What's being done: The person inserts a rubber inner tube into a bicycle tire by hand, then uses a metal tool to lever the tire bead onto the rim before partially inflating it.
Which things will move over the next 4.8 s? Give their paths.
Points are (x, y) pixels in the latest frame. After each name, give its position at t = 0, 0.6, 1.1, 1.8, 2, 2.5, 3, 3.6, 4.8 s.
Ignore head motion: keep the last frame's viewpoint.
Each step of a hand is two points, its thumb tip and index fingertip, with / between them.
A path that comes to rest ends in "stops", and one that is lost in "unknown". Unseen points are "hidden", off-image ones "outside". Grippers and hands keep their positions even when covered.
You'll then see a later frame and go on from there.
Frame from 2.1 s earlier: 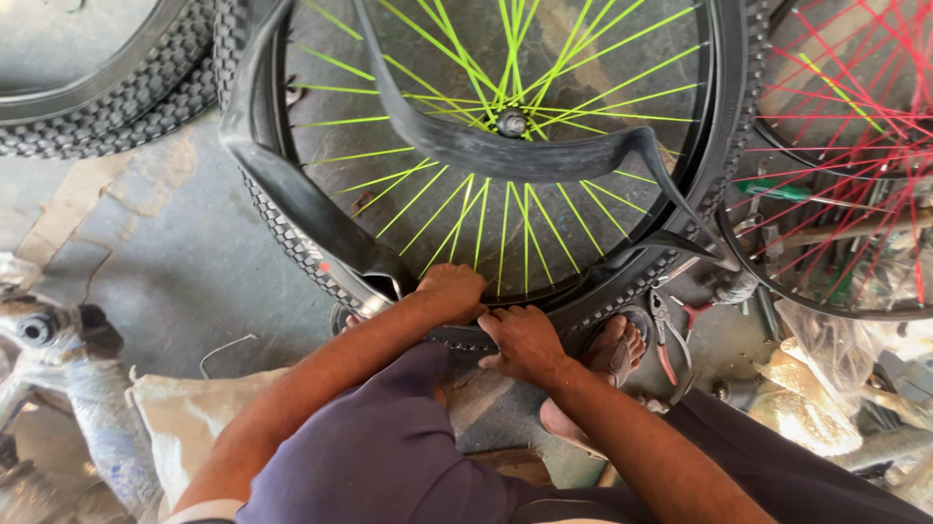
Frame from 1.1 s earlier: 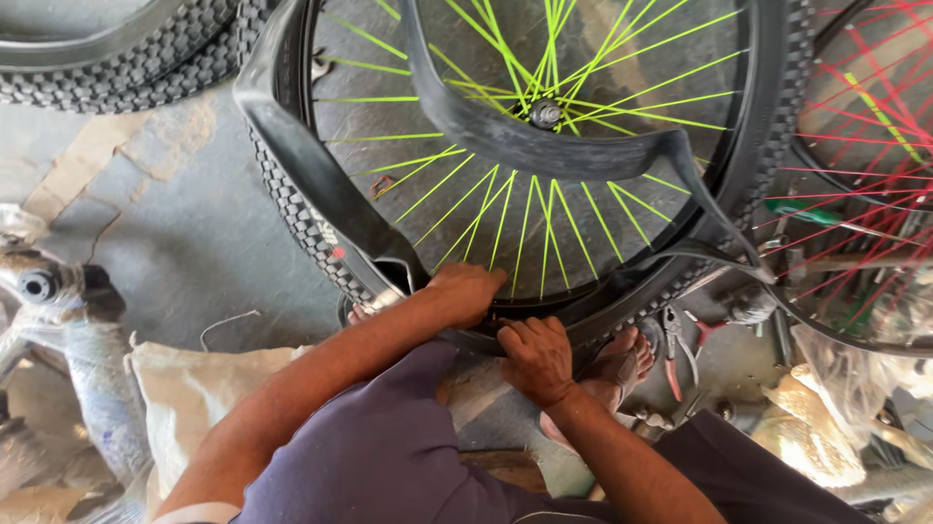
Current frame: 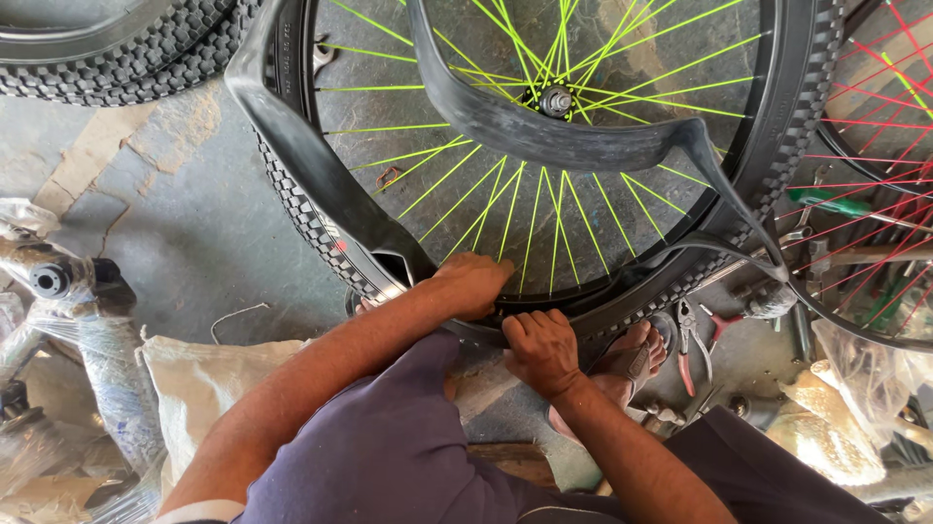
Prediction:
bicycle wheel with neon green spokes and knobby tire: (554, 102) (551, 101) (552, 99) (565, 83) (569, 85) (547, 91) (577, 82) (565, 82) (577, 80)
black rubber inner tube: (525, 137) (522, 137) (524, 133) (541, 113) (558, 124) (525, 127) (556, 109) (536, 96) (550, 101)
left hand: (489, 307)/(499, 275) (491, 314)/(500, 278) (490, 308)/(501, 280) (468, 328)/(481, 267) (464, 330)/(474, 270) (453, 297)/(454, 289) (430, 258)/(391, 231) (407, 255)/(373, 240) (411, 257)/(385, 242)
right hand: (516, 344)/(514, 335) (518, 344)/(517, 337) (515, 343)/(517, 318) (720, 297)/(724, 290) (702, 272)/(712, 259) (759, 256)/(767, 249) (503, 236)/(494, 223) (501, 234)/(492, 227) (502, 236)/(490, 214)

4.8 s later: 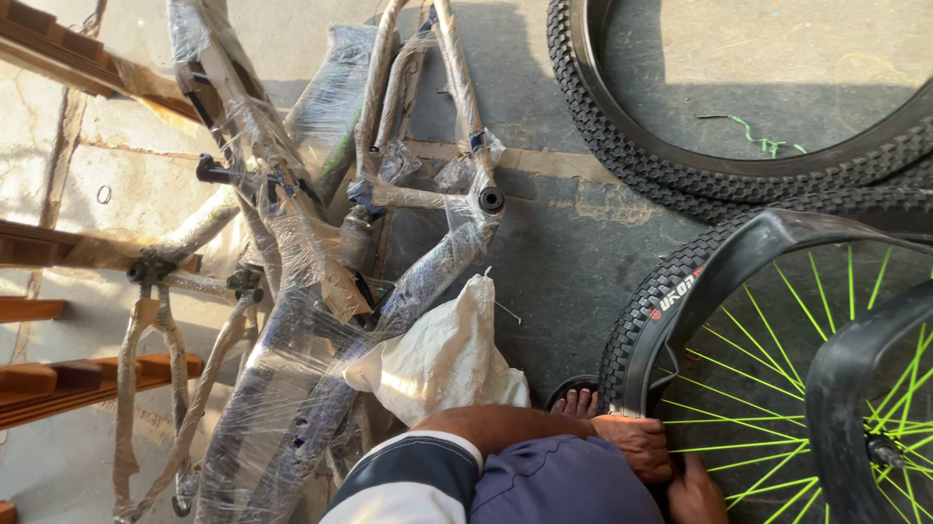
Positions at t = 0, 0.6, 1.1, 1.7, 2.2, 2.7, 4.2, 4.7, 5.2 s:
bicycle wheel with neon green spokes and knobby tire: (880, 450) (884, 455) (882, 451) (882, 448) (879, 437) (882, 464) (891, 477) (878, 468) (900, 469)
black rubber inner tube: (837, 437) (839, 446) (840, 450) (836, 447) (839, 450) (828, 453) (840, 459) (830, 453) (846, 458)
left hand: (606, 400)/(605, 373) (604, 406)/(609, 380) (604, 407)/(602, 378) (606, 404)/(605, 380) (598, 409)/(596, 378) (649, 490)/(648, 483) (657, 498)/(666, 499) (618, 503)/(662, 485) (622, 516)/(666, 463)
right hand: (674, 465)/(676, 440) (697, 474)/(693, 466) (693, 479)/(686, 473) (698, 484)/(693, 480) (692, 470)/(685, 462) (686, 489)/(678, 484) (691, 502)/(684, 503) outside outside

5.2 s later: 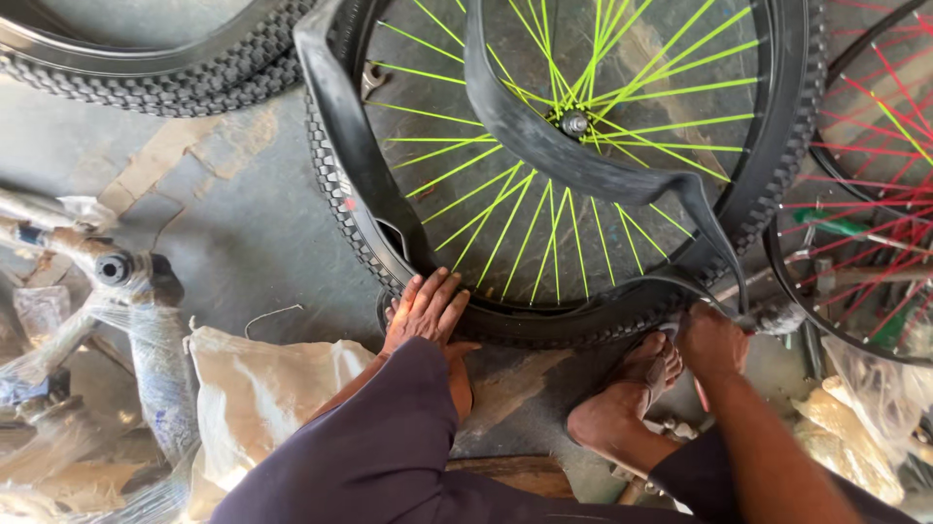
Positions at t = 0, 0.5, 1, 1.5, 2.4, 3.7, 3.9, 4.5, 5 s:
bicycle wheel with neon green spokes and knobby tire: (574, 124) (567, 121) (568, 129) (558, 130) (563, 133) (567, 132) (566, 130) (561, 124) (551, 110)
left hand: (476, 351)/(465, 287) (472, 352)/(460, 289) (465, 352)/(469, 296) (467, 334)/(481, 313) (469, 340)/(485, 312) (470, 339)/(484, 308) (469, 342)/(485, 308) (446, 325)/(466, 307) (368, 278)/(395, 241)
right hand: (686, 318)/(693, 321) (501, 294)/(495, 282) (532, 274)/(535, 264) (507, 276)/(510, 278) (498, 300)/(496, 290) (494, 292)/(505, 289) (492, 289)/(494, 281) (488, 270)/(494, 257) (647, 189)/(665, 189)

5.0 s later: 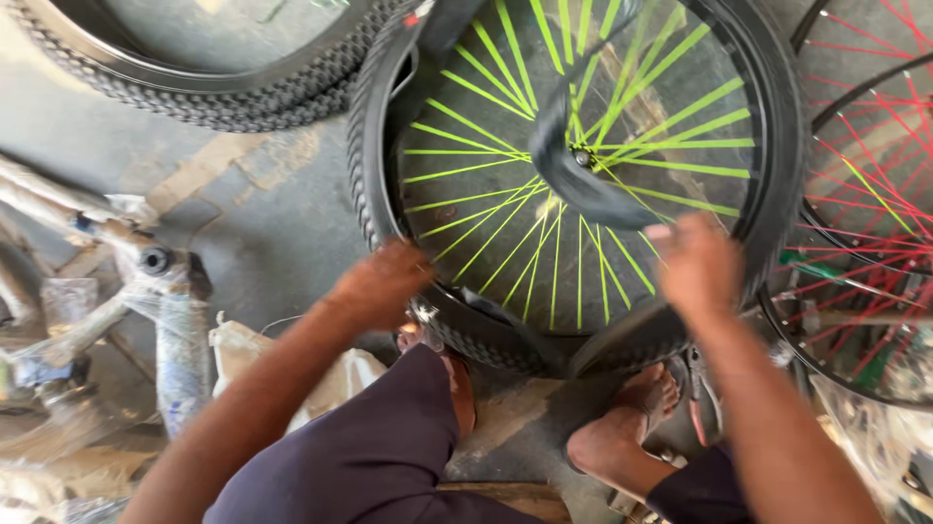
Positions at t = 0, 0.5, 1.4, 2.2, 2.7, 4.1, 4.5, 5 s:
bicycle wheel with neon green spokes and knobby tire: (580, 159) (576, 167) (577, 179) (586, 187) (587, 179) (580, 157) (587, 165) (577, 158)
black rubber inner tube: (571, 185) (590, 180) (593, 185) (595, 205) (599, 198) (719, 199) (715, 206) (747, 175)
left hand: (400, 301)/(427, 268) (409, 327)/(441, 272) (426, 299)/(425, 297) (463, 337)/(461, 337) (456, 318)/(456, 318) (472, 315)/(474, 312) (465, 306)/(469, 302) (487, 378)/(518, 325)
right hand: (667, 234)/(683, 236) (521, 310)/(512, 272) (489, 347)/(490, 320) (517, 402)/(517, 368) (499, 386)/(517, 354) (539, 329)/(529, 323) (532, 376)/(534, 342) (724, 286)/(719, 271)

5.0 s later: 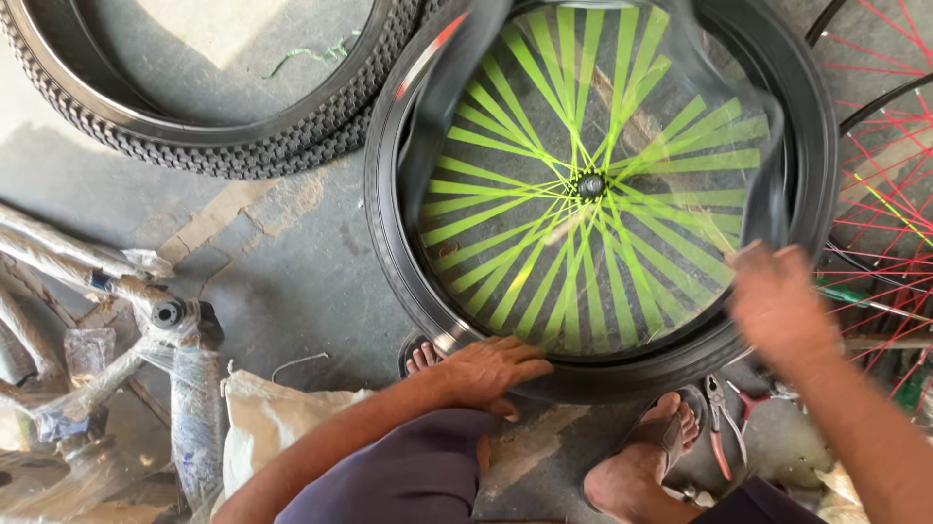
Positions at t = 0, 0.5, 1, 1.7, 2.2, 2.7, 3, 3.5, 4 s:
bicycle wheel with neon green spokes and knobby tire: (589, 186) (608, 178) (598, 198) (595, 196) (596, 192) (599, 195) (590, 192) (594, 182) (589, 193)
black rubber inner tube: (762, 204) (440, 253) (437, 230) (432, 218) (432, 217) (435, 216) (431, 241) (527, 314) (518, 310)
left hand: (502, 407)/(532, 353) (487, 364)/(498, 308) (519, 371)/(537, 355) (521, 367)/(527, 368) (516, 373)/(531, 365) (517, 374)/(536, 366) (537, 379)/(561, 351) (461, 262)/(503, 234) (417, 280)/(453, 246)
right hand: (742, 314)/(736, 298) (556, 392)/(576, 321) (588, 406)/(587, 373) (608, 408)/(611, 378) (648, 422)/(637, 374) (662, 395)/(675, 375) (617, 391)/(611, 380) (646, 361)/(653, 329) (668, 352)/(661, 316)

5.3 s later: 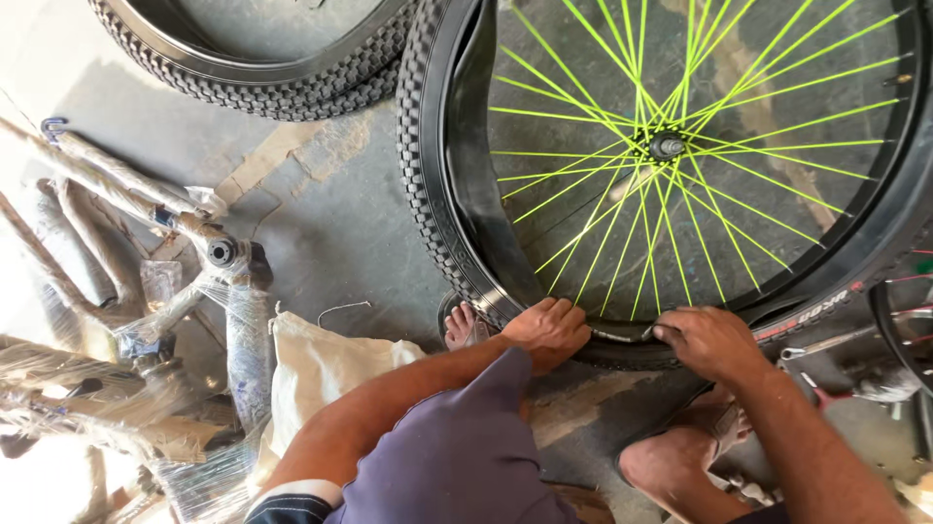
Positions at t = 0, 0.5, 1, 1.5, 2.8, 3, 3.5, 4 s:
bicycle wheel with neon green spokes and knobby tire: (665, 146) (651, 140) (675, 146) (663, 137) (659, 141) (665, 145) (660, 136) (682, 166)
black rubber inner tube: (503, 255) (484, 239) (566, 287) (599, 297) (605, 322) hidden hidden hidden
left hand: (571, 341)/(570, 337) (552, 336)/(566, 324) (500, 305)/(536, 228) (515, 305)/(553, 265) (519, 308)/(520, 305) (519, 306)/(521, 303) (514, 302)/(524, 297) (503, 278)/(501, 273)
right hand: (657, 331)/(662, 329) (718, 362)/(708, 335) (821, 308)/(815, 289) (650, 371)/(652, 284) (731, 368)/(715, 320) (722, 357)/(716, 333) (761, 336)/(768, 318) (641, 380)/(636, 350)

